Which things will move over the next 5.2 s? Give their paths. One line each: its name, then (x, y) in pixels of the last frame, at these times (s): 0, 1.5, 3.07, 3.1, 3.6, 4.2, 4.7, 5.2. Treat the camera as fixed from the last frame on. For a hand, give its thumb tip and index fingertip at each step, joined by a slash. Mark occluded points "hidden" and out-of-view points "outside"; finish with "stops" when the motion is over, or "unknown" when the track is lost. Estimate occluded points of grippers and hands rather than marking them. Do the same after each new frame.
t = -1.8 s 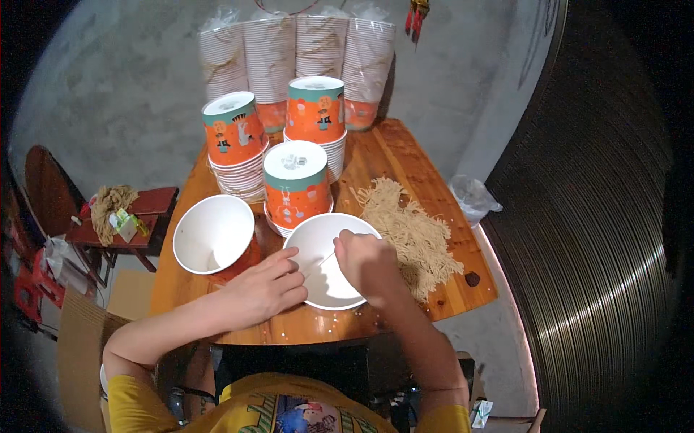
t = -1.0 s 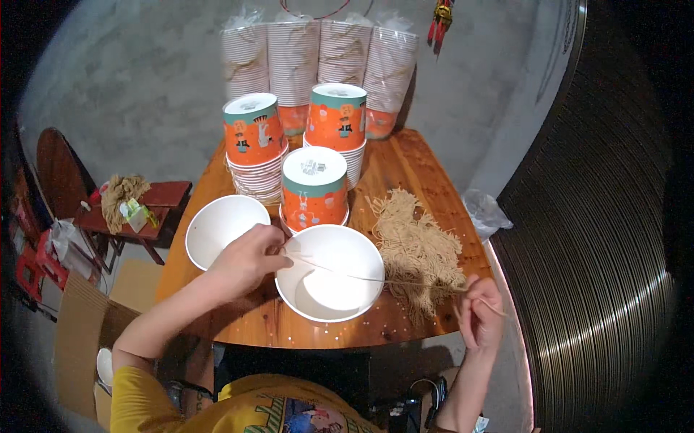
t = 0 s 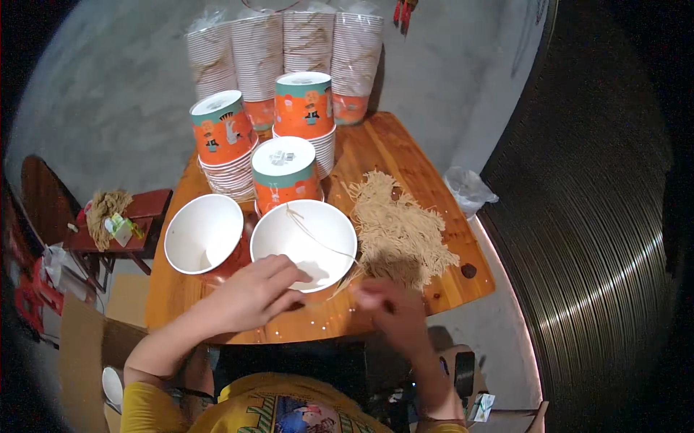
piece of jute twine: (349, 258) (344, 254) (345, 242) (345, 242) (349, 253) (357, 268) (347, 267) (349, 268)
left hand: (299, 299)/(302, 281) (320, 282)/(321, 279) (354, 273)/(347, 277) (354, 273)/(347, 277) (358, 273)/(354, 276) (351, 275)/(354, 267) (344, 276)/(348, 268) (346, 274)/(343, 269)
right hand: (368, 298)/(365, 292) (329, 291)/(335, 292) (355, 258)/(359, 254) (356, 258)/(359, 255) (362, 281)/(369, 277) (360, 281)/(366, 270) (356, 278)/(363, 275) (353, 279)/(363, 276)

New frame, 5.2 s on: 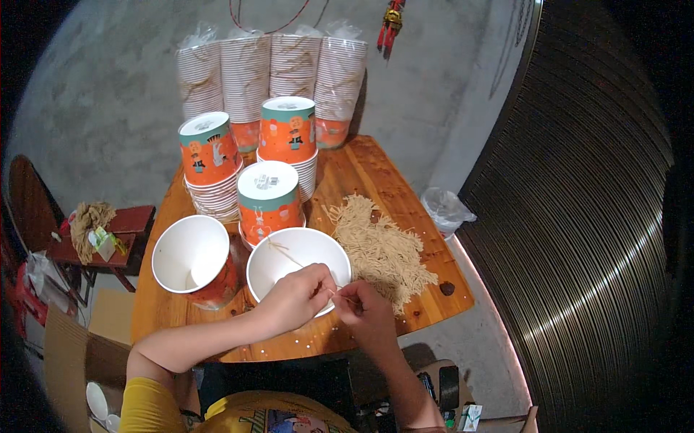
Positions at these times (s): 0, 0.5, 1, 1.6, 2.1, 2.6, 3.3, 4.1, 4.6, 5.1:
orange Halloween paper bucket: (298, 274) (297, 273) (298, 273) (298, 273) (297, 273) (286, 276) (259, 318) (204, 115) (207, 124) (209, 142)
piece of jute twine: (331, 288) (333, 290) (335, 289) (334, 292) (333, 280) (318, 276) (329, 271) (216, 163) (224, 178) (224, 178)
left hand: (329, 294)/(326, 289) (333, 294)/(330, 282) (336, 295)/(331, 278) (329, 299)/(328, 295) (326, 303)/(321, 295) (301, 327)/(310, 300) (275, 264)/(276, 258) (167, 110)/(169, 94) (193, 134)/(181, 107) (191, 164)/(195, 138)
right hand: (335, 299)/(344, 295) (343, 295)/(346, 290) (345, 302)/(345, 295) (348, 300)/(351, 294) (349, 305)/(352, 292) (333, 314)/(329, 292) (333, 266)/(329, 259) (237, 137)/(237, 143) (292, 206)/(285, 207) (361, 299)/(359, 295)

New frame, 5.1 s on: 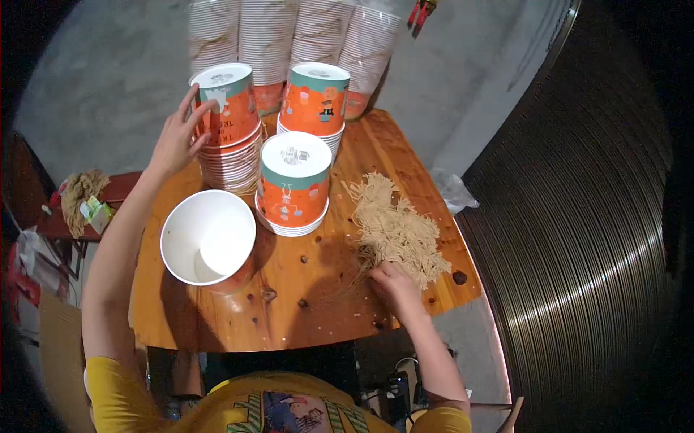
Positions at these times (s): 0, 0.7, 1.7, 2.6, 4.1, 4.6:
orange Halloween paper bucket: (210, 241) (210, 241) (210, 241) (206, 250) (206, 258) (213, 259)
piece of jute twine: (351, 288) (341, 279) (263, 301) (249, 265) (255, 275) (266, 272)
left hand: (202, 130)/(211, 101) (321, 292)/(318, 271) (258, 319)/(256, 308) (222, 277)/(229, 255) (248, 266)/(244, 267) (256, 269)/(251, 269)
right hand: (378, 283)/(377, 278) (354, 269)/(356, 265) (269, 305)/(269, 297) (253, 272)/(259, 268) (255, 271)/(262, 271) (263, 268)/(267, 262)

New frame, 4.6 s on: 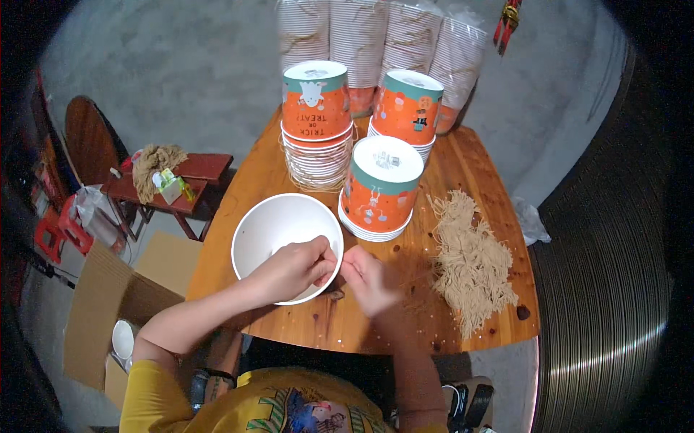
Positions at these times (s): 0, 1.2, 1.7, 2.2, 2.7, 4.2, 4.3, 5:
piece of jute twine: (339, 271) (339, 258) (340, 266) (325, 247) (325, 255) (357, 253) (358, 253) (350, 256)
left hand: (331, 265)/(325, 264) (331, 256)/(332, 252) (325, 254)/(320, 260) (315, 229)/(311, 233) (322, 247)/(311, 256) (348, 250)/(350, 257) (353, 251)/(353, 257) (349, 249)/(351, 249)
right hand: (338, 266)/(342, 261) (343, 260)/(342, 262) (351, 264)/(345, 263) (338, 250)/(340, 239) (329, 254)/(332, 250) (361, 232)/(357, 234) (360, 255)/(360, 252) (359, 261)/(353, 266)

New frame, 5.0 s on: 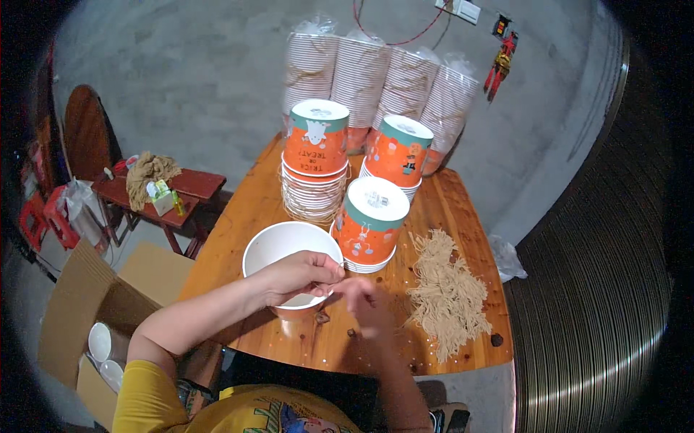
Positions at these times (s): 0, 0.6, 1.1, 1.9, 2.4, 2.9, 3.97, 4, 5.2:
piece of jute twine: (338, 283) (339, 279) (336, 282) (340, 285) (340, 284) (338, 283) (346, 285) (346, 285) (346, 296)
left hand: (338, 276)/(340, 276) (331, 285)/(335, 266) (334, 286)/(345, 259) (332, 286)/(333, 282) (337, 285)/(336, 282) (335, 284)/(333, 279) (339, 284)/(342, 269) (339, 284)/(341, 268) (334, 285)/(335, 280)
right hand: (346, 287)/(341, 291) (341, 282)/(345, 281) (342, 282)/(346, 283) (342, 287)/(343, 288) (343, 286)/(348, 285) (343, 288)/(346, 290) (349, 287)/(353, 281) (349, 289)/(352, 281) (350, 283)/(345, 295)

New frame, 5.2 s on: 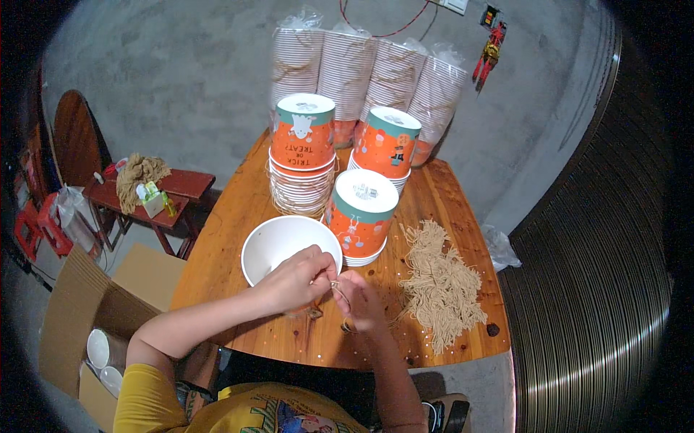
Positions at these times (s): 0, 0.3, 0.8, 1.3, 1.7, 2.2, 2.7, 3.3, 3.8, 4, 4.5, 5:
orange Halloween paper bucket: (292, 263) (291, 264) (290, 265) (291, 265) (291, 265) (291, 263) (295, 260) (299, 264) (299, 260) (298, 262) (304, 257) (287, 249)
piece of jute twine: (338, 290) (341, 291) (336, 288) (334, 291) (337, 292) (335, 288) (341, 294) (309, 279) (313, 265) (305, 263) (315, 248) (330, 255)
left hand: (326, 280)/(326, 274) (324, 285)/(325, 279) (330, 282)/(329, 276) (332, 277)/(327, 273) (334, 278)/(329, 277) (334, 279)/(329, 278) (318, 305)/(310, 287) (303, 296)/(292, 288) (301, 292)/(294, 292) (298, 301)/(291, 293) (250, 275)/(258, 266) (250, 233)/(254, 219)
right hand: (342, 278)/(337, 290) (341, 278)/(335, 292) (337, 282)/(336, 296) (336, 286)/(333, 299) (344, 283)/(337, 286) (332, 292)/(337, 287) (351, 302)/(353, 292) (316, 266)/(318, 261) (321, 244)/(329, 242) (314, 246)/(325, 244) (363, 238)/(353, 232) (395, 276)/(390, 276)

